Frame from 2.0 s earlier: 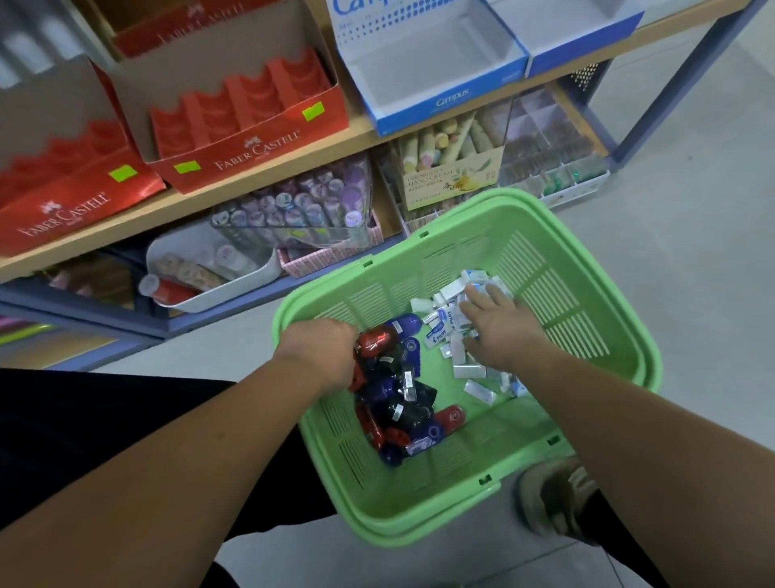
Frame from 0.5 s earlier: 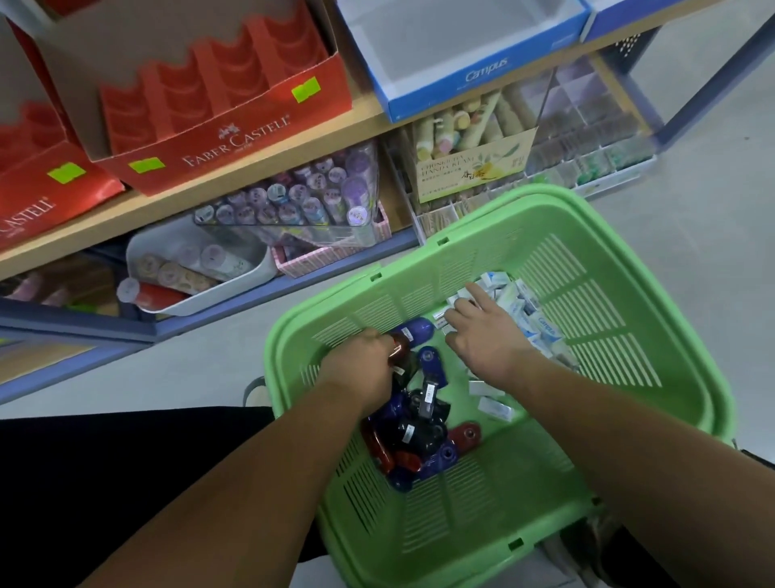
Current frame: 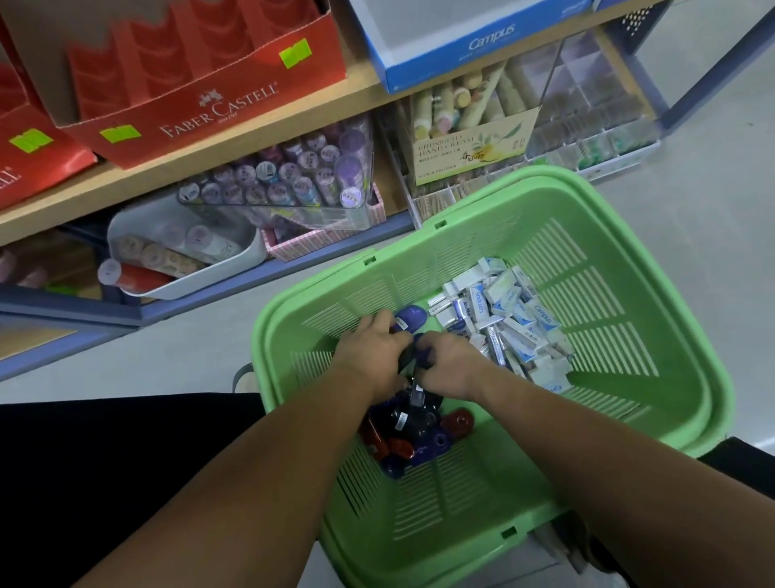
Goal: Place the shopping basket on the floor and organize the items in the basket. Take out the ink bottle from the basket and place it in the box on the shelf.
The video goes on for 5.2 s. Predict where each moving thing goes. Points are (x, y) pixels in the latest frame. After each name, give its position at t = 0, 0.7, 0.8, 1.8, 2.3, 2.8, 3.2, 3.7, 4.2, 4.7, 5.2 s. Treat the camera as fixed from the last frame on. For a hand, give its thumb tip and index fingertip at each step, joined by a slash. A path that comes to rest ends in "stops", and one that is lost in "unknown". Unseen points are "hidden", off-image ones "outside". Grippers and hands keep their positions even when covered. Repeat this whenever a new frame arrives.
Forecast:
black ink bottle: hidden hidden hidden (173, 113) outside (111, 25) (57, 3) (96, 34) (88, 33) (80, 31) (71, 30)
black ink bottle: hidden hidden hidden (10, 149) outside outside outside outside outside outside outside
left hand: (405, 383)/(405, 341) (386, 359)/(396, 337) (397, 354)/(402, 329) (55, 205)/(28, 86) outside outside outside outside outside outside outside
right hand: (419, 370)/(417, 363) (412, 389)/(421, 362) (417, 383)/(426, 356) (123, 102)/(116, 24) outside (94, 18)/outside (40, 17)/outside (110, 44)/outside outside outside outside

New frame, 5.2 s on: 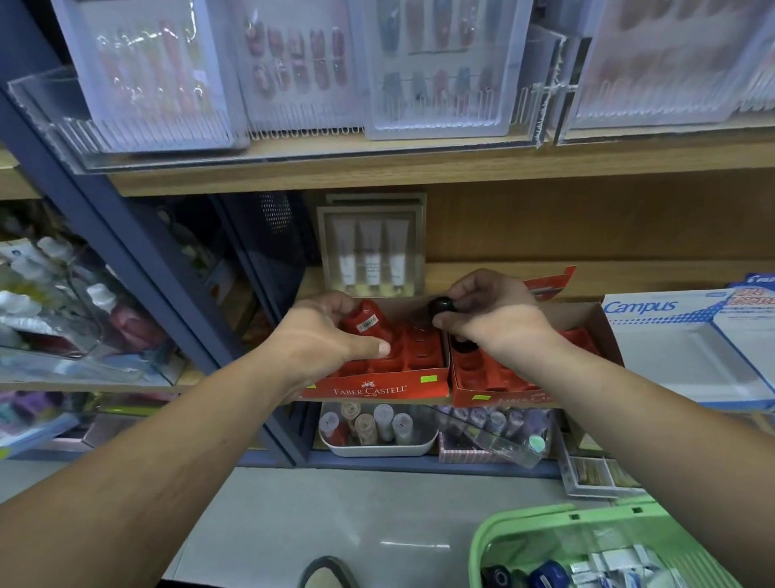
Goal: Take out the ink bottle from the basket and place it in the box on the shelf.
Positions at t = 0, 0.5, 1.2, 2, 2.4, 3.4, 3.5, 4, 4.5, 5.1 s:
black ink bottle: (442, 310) (425, 317) (421, 316) stops
red ink bottle: (367, 324) (367, 342) (408, 325) (421, 342) (419, 336) stops
blue ink bottle: (547, 575) (547, 575) (547, 575) (547, 575) (547, 575) (547, 575) (547, 575) outside outside (566, 583)
left hand: (395, 350)/(373, 318) (386, 360)/(376, 334) (415, 336)/(407, 315) (428, 372)/(417, 326) (424, 377)/(409, 322) outside outside outside outside outside/(580, 586)
right hand: (437, 319)/(450, 301) (425, 318)/(422, 299) (460, 301)/(447, 282) (486, 391)/(465, 372) (477, 378)/(471, 347) outside/(550, 568) outside/(546, 569) outside outside outside

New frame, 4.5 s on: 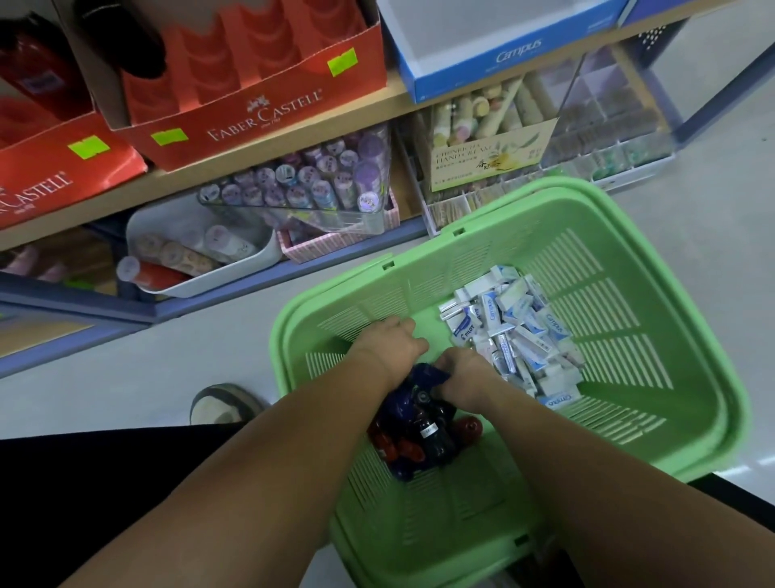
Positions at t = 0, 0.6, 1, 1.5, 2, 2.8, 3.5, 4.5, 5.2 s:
blue ink bottle: (409, 333) (385, 333) (138, 268) outside outside (35, 101) hidden (33, 106) (33, 106)
blue ink bottle: (429, 376) (441, 342) (269, 249) (40, 46) (129, 17) (129, 16) (99, 41) (113, 67) (113, 67)
left hand: (392, 360)/(412, 343) (405, 376)/(395, 330) (154, 328)/(141, 305) outside outside outside (65, 16)/outside (399, 393)/(410, 366) (397, 443)/(414, 406)
right hand: (436, 392)/(437, 377) (445, 359)/(428, 337) (200, 235)/(247, 223) (8, 26)/(34, 4) outside (116, 15)/outside (185, 66)/(180, 78) (442, 422)/(464, 399) (442, 440)/(428, 407)

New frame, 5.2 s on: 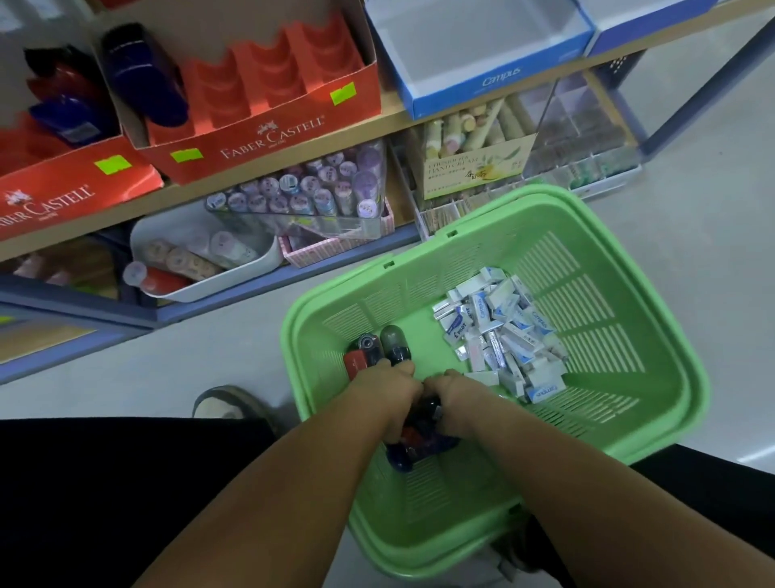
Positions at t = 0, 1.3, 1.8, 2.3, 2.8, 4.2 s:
black ink bottle: hidden (332, 157) (172, 68) (171, 59) (29, 15) hidden
blue ink bottle: hidden (135, 190) outside outside outside outside
red ink bottle: hidden (194, 269) (73, 193) (4, 195) (0, 231) outside
left hand: (397, 435)/(411, 400) (184, 229)/(176, 162) outside outside outside outside
right hand: (439, 432)/(425, 402) (275, 191)/(251, 131) (82, 105)/(32, 16) (34, 22)/outside outside outside

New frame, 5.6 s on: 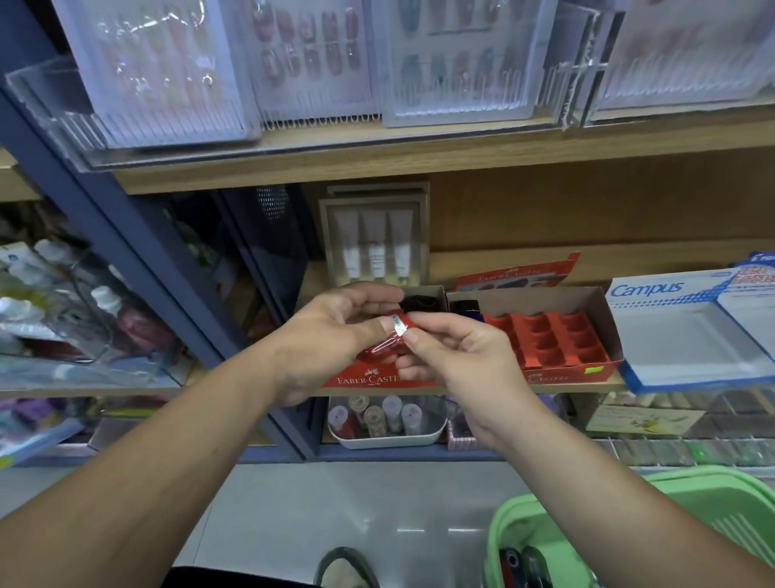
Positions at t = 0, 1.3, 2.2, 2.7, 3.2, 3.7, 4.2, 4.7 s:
black ink bottle: hidden hidden hidden hidden hidden outside (619, 517) (584, 405)
black ink bottle: hidden hidden hidden hidden hidden hidden (583, 484) (539, 391)
red ink bottle: hidden hidden hidden hidden hidden hidden (586, 545) (567, 460)
left hand: (395, 321)/(406, 297) (391, 298)/(405, 296) outside outside outside outside (583, 515)/(575, 509) (552, 397)/(564, 412)
right hand: (411, 337)/(407, 320) (459, 357)/(467, 339) outside outside outside outside (606, 516)/(584, 502) (573, 407)/(566, 402)

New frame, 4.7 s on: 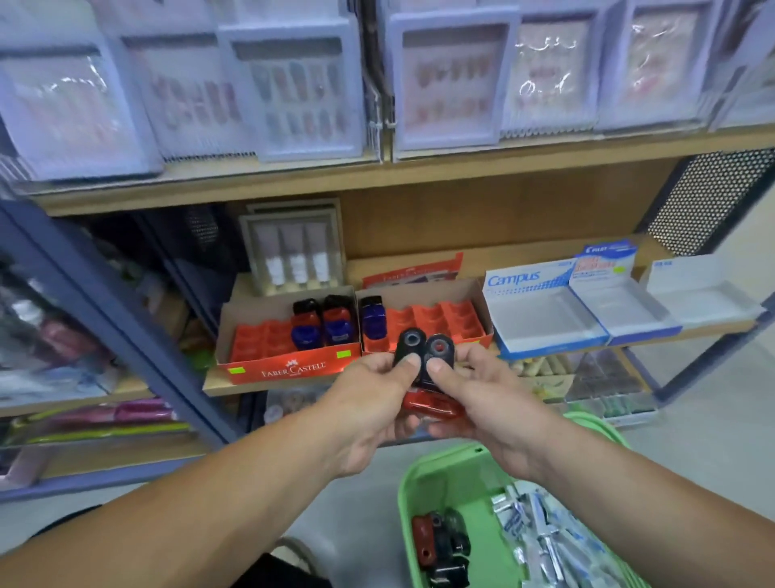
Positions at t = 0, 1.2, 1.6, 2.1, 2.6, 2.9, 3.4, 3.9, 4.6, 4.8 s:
black ink bottle: (438, 360) (411, 298) (407, 300) stops
black ink bottle: (409, 355) (346, 324) (363, 317) (424, 288) (437, 292) (437, 292) (436, 299) (431, 298) (425, 295) (425, 295)
red ink bottle: (430, 404) (336, 362) (352, 351) (301, 300) (268, 315) (270, 327) stops
left hand: (418, 358)/(429, 369) (337, 322)/(328, 314) (350, 309)/(349, 295) (309, 286)/(298, 292) (279, 321)/(270, 300) (272, 333)/(275, 313) (272, 330)/(275, 315) (277, 319)/(279, 297) (468, 542)/(470, 538) (466, 574)/(478, 553)
right hand: (427, 361)/(429, 361) (416, 301)/(412, 283) (387, 292)/(387, 277) (417, 297)/(429, 288) (438, 305)/(434, 280) (448, 299)/(438, 279) (448, 302)/(429, 282) (430, 301)/(431, 279) (482, 577)/(485, 560) outside

